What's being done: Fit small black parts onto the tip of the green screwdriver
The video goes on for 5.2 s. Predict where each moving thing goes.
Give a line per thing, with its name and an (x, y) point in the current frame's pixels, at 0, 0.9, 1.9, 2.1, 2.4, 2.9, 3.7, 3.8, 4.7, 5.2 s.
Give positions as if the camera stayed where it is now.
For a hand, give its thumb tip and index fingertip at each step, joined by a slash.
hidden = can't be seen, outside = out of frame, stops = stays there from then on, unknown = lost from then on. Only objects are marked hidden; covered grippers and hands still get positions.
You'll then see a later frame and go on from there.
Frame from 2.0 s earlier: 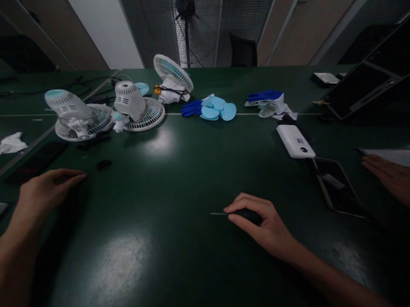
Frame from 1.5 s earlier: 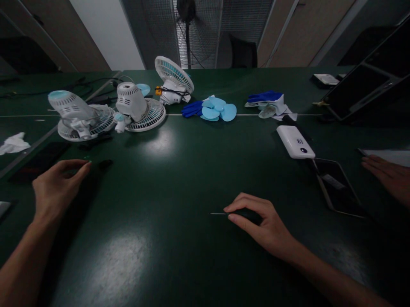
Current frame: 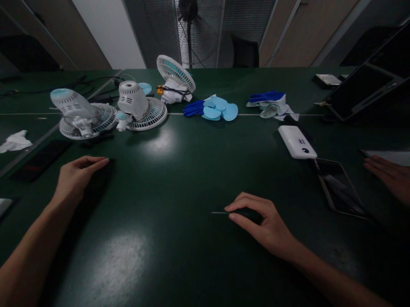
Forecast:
small black plastic part: (110, 161) (115, 162) (204, 216) (205, 217) (208, 218) (150, 180) (100, 166) (100, 166) (102, 164) (171, 190)
tiny green circuit board: hidden hidden (205, 216) (206, 218) hidden hidden hidden hidden hidden (170, 190)
left hand: (110, 162)/(104, 159) (116, 166)/(115, 162) (200, 221)/(208, 209) (202, 223)/(209, 209) (203, 223)/(209, 208) (143, 188)/(146, 176) (87, 181)/(86, 177) (87, 181)/(84, 176) (103, 167)/(97, 163) (167, 194)/(168, 188)

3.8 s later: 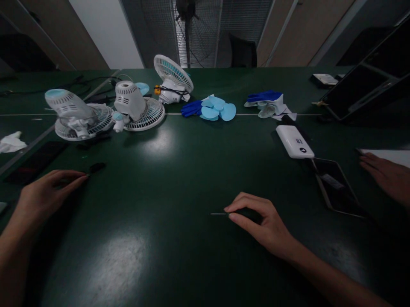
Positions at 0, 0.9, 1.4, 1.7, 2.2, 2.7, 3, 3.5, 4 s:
small black plastic part: (97, 167) (99, 165) (169, 191) (206, 218) stops
tiny green circuit board: hidden hidden (168, 191) (206, 218) (205, 218) (205, 222) (205, 221) (203, 216) hidden
left hand: (83, 183)/(81, 178) (100, 168)/(93, 164) (164, 196)/(165, 189) (202, 225)/(207, 215) stops

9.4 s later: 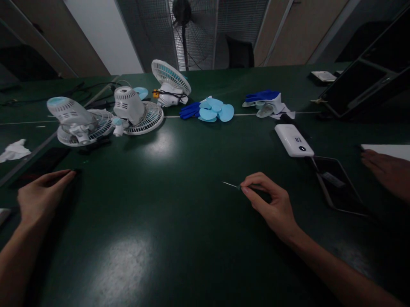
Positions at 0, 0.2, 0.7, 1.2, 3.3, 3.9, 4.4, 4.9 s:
green-handled screwdriver: (247, 190) (245, 189) (235, 213) (234, 217) (237, 211) stops
small black plastic part: hidden (94, 169) (201, 215) (201, 217) (91, 170) (91, 170) (91, 170) (95, 170)
right hand: (245, 189)/(242, 188) (241, 192)/(238, 182) (231, 216)/(225, 208) (228, 223)/(222, 215) (232, 214)/(225, 207) stops

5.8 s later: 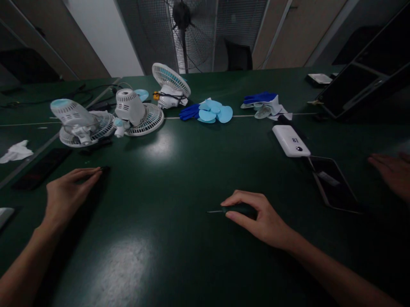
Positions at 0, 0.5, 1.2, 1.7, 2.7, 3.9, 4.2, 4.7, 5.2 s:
small black plastic part: (104, 170) (206, 215) (205, 214) (205, 217) (96, 171) stops
left hand: (103, 177)/(100, 171) (203, 220)/(206, 216) (204, 220)/(207, 215) (199, 225)/(206, 217) (88, 180)/(84, 178) (103, 173)/(103, 167) (98, 173)/(95, 167) (96, 174)/(93, 168) (100, 176)/(96, 168)

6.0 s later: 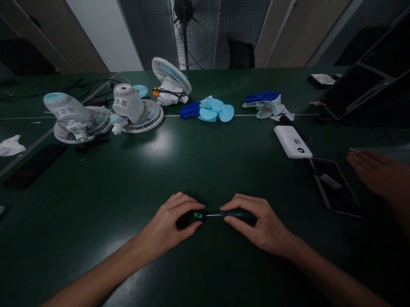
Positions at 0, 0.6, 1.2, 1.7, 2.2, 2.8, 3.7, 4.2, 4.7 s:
small black plastic part: (199, 216) (198, 217) (127, 177) (89, 171) (89, 171) (89, 171) (89, 172) (181, 203) (201, 217)
tiny green circuit board: (198, 216) hidden hidden hidden hidden hidden hidden (181, 204) (201, 217)
left hand: (199, 222)/(206, 210) (198, 221)/(203, 215) (123, 188)/(125, 179) (83, 178)/(82, 168) (73, 185)/(71, 183) (91, 175)/(87, 168) (89, 174)/(85, 171) (173, 208)/(181, 205) (198, 223)/(206, 214)

